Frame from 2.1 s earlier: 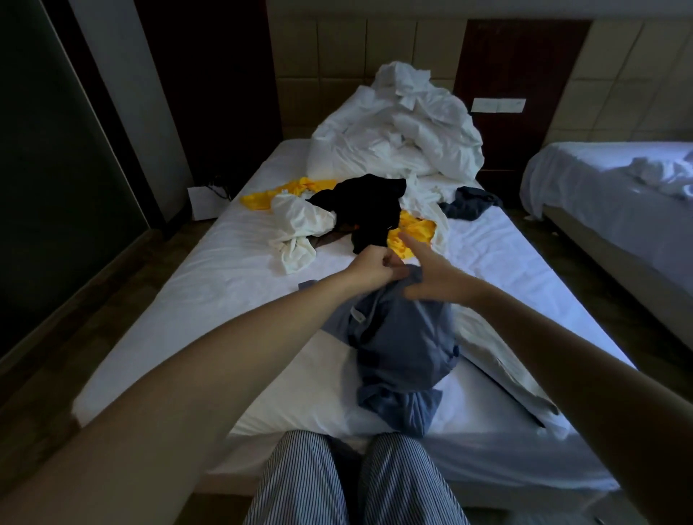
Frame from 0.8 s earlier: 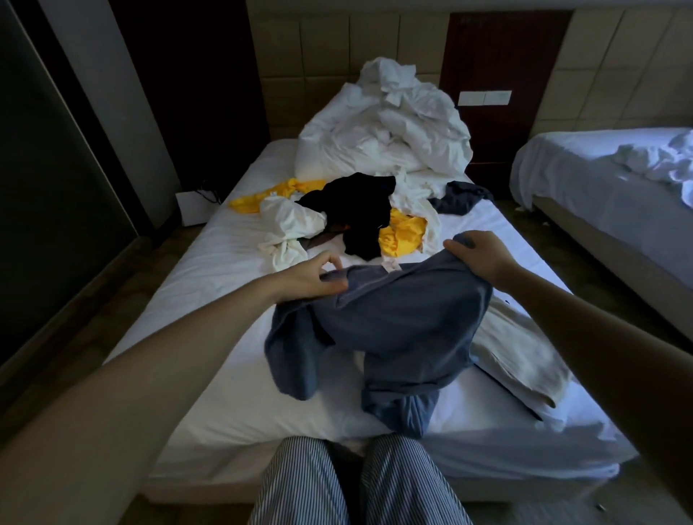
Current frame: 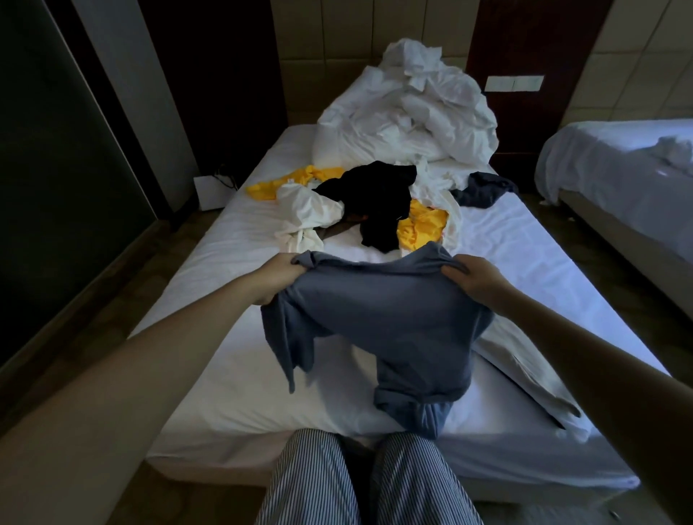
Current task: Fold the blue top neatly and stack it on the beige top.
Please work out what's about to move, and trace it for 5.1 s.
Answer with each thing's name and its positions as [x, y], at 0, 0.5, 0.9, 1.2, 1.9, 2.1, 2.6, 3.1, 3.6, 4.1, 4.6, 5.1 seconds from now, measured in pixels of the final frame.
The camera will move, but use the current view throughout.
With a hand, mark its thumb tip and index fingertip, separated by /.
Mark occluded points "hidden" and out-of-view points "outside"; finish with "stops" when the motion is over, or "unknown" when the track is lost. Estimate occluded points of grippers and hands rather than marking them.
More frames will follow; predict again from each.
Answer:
blue top: [390, 314] [385, 222] [373, 129] [350, 181] [367, 307] [360, 298] [349, 298] [357, 311] [355, 318] [354, 324] [351, 297] [353, 318]
left hand: [314, 267]/[318, 270] [302, 165]/[305, 167] [285, 49]/[287, 58] [280, 166]/[284, 164] [261, 292]/[278, 295] [275, 277]/[267, 287] [287, 254]/[282, 261] [344, 281]/[336, 260] [347, 293]/[338, 302] [338, 318]/[339, 331] [305, 240]/[310, 250] [309, 281]/[307, 303]
right hand: [441, 266]/[446, 274] [436, 153]/[449, 150] [455, 44]/[469, 47] [440, 154]/[452, 151] [447, 275]/[444, 280] [431, 255]/[426, 259] [389, 237]/[389, 233] [347, 325]/[352, 338] [350, 341]/[365, 335] [352, 343]/[351, 345] [399, 257]/[401, 261] [415, 258]/[420, 252]

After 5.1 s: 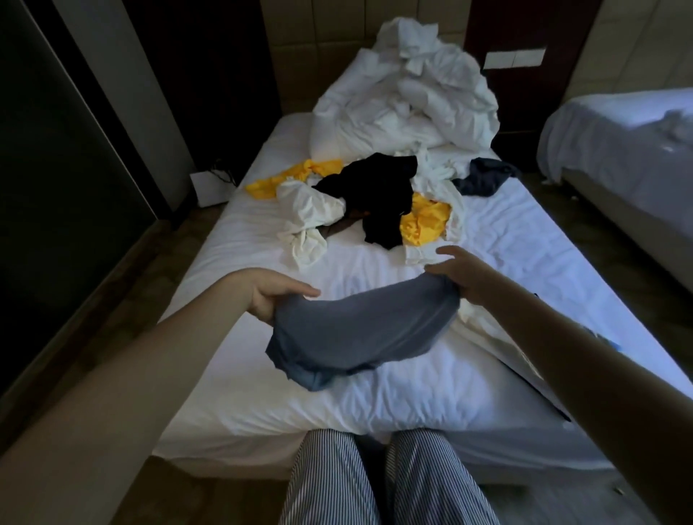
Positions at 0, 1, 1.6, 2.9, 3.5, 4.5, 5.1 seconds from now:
blue top: [363, 328] [364, 280] [365, 227] [363, 333] [357, 337] [366, 338] [423, 300]
left hand: [318, 295]/[317, 316] [296, 235]/[279, 238] [290, 211]/[281, 224] [358, 315]/[360, 306] [290, 328]/[282, 317] [328, 342]/[323, 343] [382, 288]/[378, 288]
right hand: [422, 266]/[426, 259] [434, 230]/[435, 236] [444, 209]/[429, 202] [363, 328]/[362, 324] [409, 318]/[419, 301] [401, 343]/[401, 344] [477, 310]/[474, 313]

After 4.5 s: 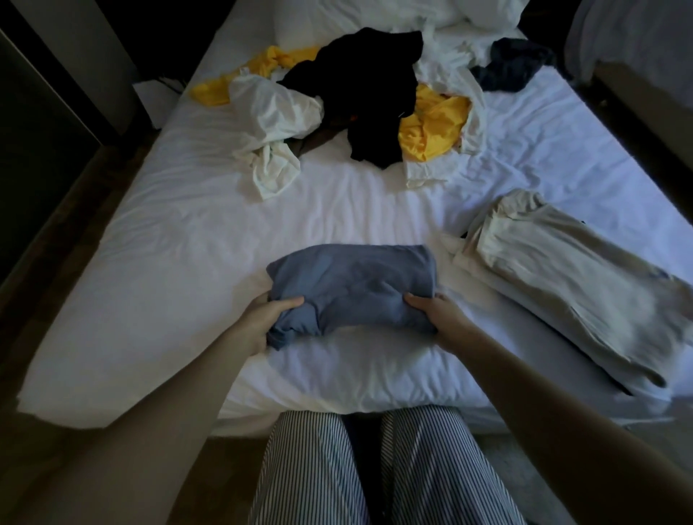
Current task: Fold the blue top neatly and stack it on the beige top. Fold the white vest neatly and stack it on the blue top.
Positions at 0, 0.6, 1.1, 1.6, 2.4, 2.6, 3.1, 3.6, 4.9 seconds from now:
blue top: [355, 288] [447, 240] [656, 194] [583, 278] [570, 266] stops
white vest: [273, 124] [273, 124] [273, 124] [273, 124] [273, 124] [273, 124] [273, 124] [273, 124] [288, 145]
left hand: [303, 299]/[297, 299] [375, 222]/[369, 222] [579, 142]/[580, 154] [503, 248]/[494, 229] [563, 266]/[556, 237] [557, 256]/[537, 221] [497, 225]/[495, 220] [309, 214]/[299, 208] [334, 245]/[343, 242]
right hand: [401, 297]/[401, 297] [526, 252]/[518, 256] outside [645, 332]/[647, 330] [583, 274]/[598, 257] [577, 276]/[599, 259] [526, 251]/[517, 243] [358, 233]/[359, 210] [319, 269]/[341, 215]

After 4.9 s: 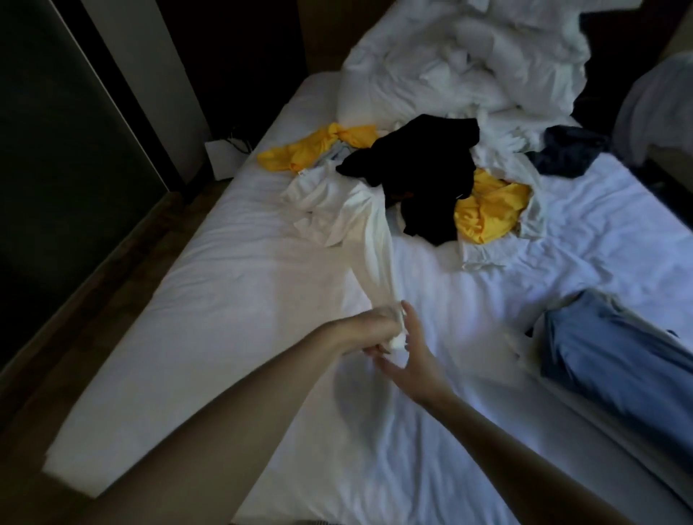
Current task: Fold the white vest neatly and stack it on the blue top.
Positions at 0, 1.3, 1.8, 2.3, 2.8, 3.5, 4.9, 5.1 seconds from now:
white vest: [352, 227] [457, 346] [444, 390] [422, 394] [387, 434] [402, 398] [406, 340] [403, 346]
left hand: [390, 334]/[402, 336] [424, 340]/[408, 309] [413, 464]/[390, 410] [317, 345]/[316, 327] [341, 406]/[338, 411] [319, 327]/[337, 337] [202, 247]/[197, 244] [188, 248]/[184, 239]
right hand: [371, 357]/[399, 300] [647, 284]/[547, 306] [556, 358]/[545, 359] [570, 418]/[588, 430] [466, 396]/[471, 409] [492, 328]/[501, 316] [661, 236]/[666, 258] [655, 241]/[667, 257]

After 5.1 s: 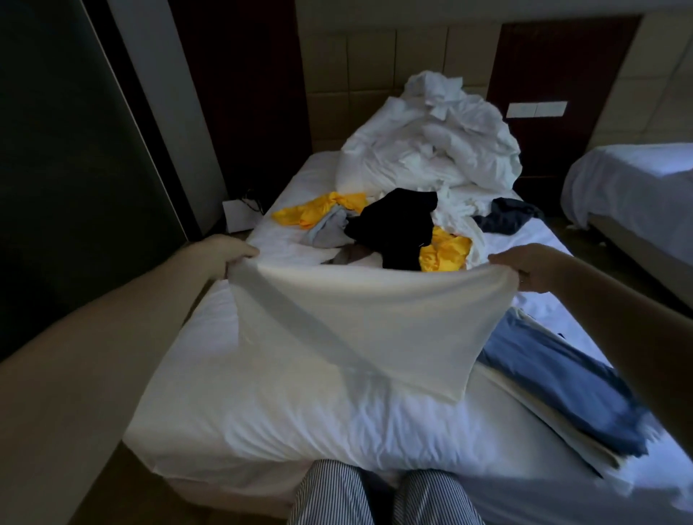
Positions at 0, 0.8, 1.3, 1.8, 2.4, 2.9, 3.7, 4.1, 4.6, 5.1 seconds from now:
white vest: [374, 325] [365, 253] [351, 266] [353, 351] [354, 360] [360, 358] [411, 347] [410, 355] [394, 376] [397, 377]
left hand: [262, 257]/[255, 255] [250, 204]/[240, 201] [239, 242]/[233, 252] [242, 388]/[237, 388] [245, 398]/[237, 402] [259, 359]/[268, 355] [451, 373]/[443, 373] [370, 394]/[366, 388] [336, 415]/[329, 407] [387, 347]/[374, 343]
right hand: [487, 257]/[490, 263] [480, 190]/[485, 207] [476, 256]/[472, 247] [460, 389]/[460, 393] [462, 409]/[468, 412] [457, 398]/[460, 401] [471, 374]/[459, 386] [447, 403]/[454, 405] [434, 433]/[437, 432] [423, 366]/[430, 346]

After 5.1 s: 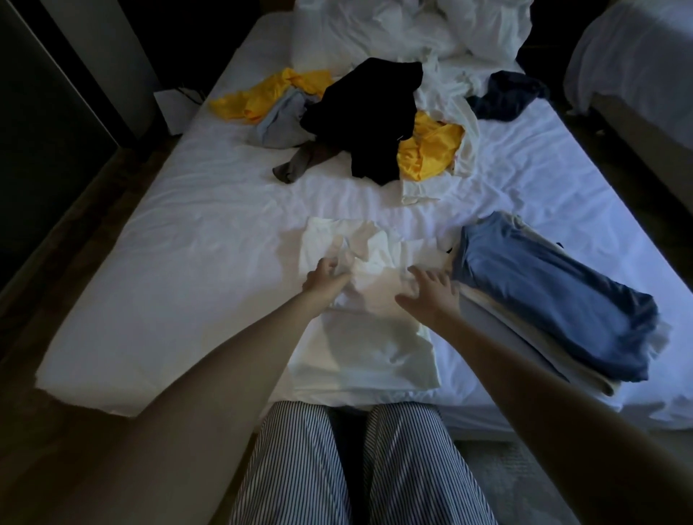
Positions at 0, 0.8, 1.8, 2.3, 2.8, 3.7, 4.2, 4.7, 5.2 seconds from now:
white vest: [368, 308] [383, 308] [380, 305] [372, 306] [372, 305] [370, 299] [362, 273] [379, 280] [375, 280]
left hand: [355, 275]/[341, 268] [413, 230]/[417, 240] [411, 231]/[410, 223] [350, 290]/[352, 268] [320, 325]/[295, 313] [299, 304]/[301, 307] [300, 241]/[309, 238] [362, 274]/[365, 251] [346, 265]/[314, 244]
right hand: [399, 293]/[408, 268] [457, 299]/[450, 294] [457, 254]/[450, 230] [393, 308]/[393, 283] [406, 348]/[445, 325] [433, 298]/[431, 307] [420, 240]/[399, 243] [358, 279]/[360, 257] [402, 268]/[426, 247]

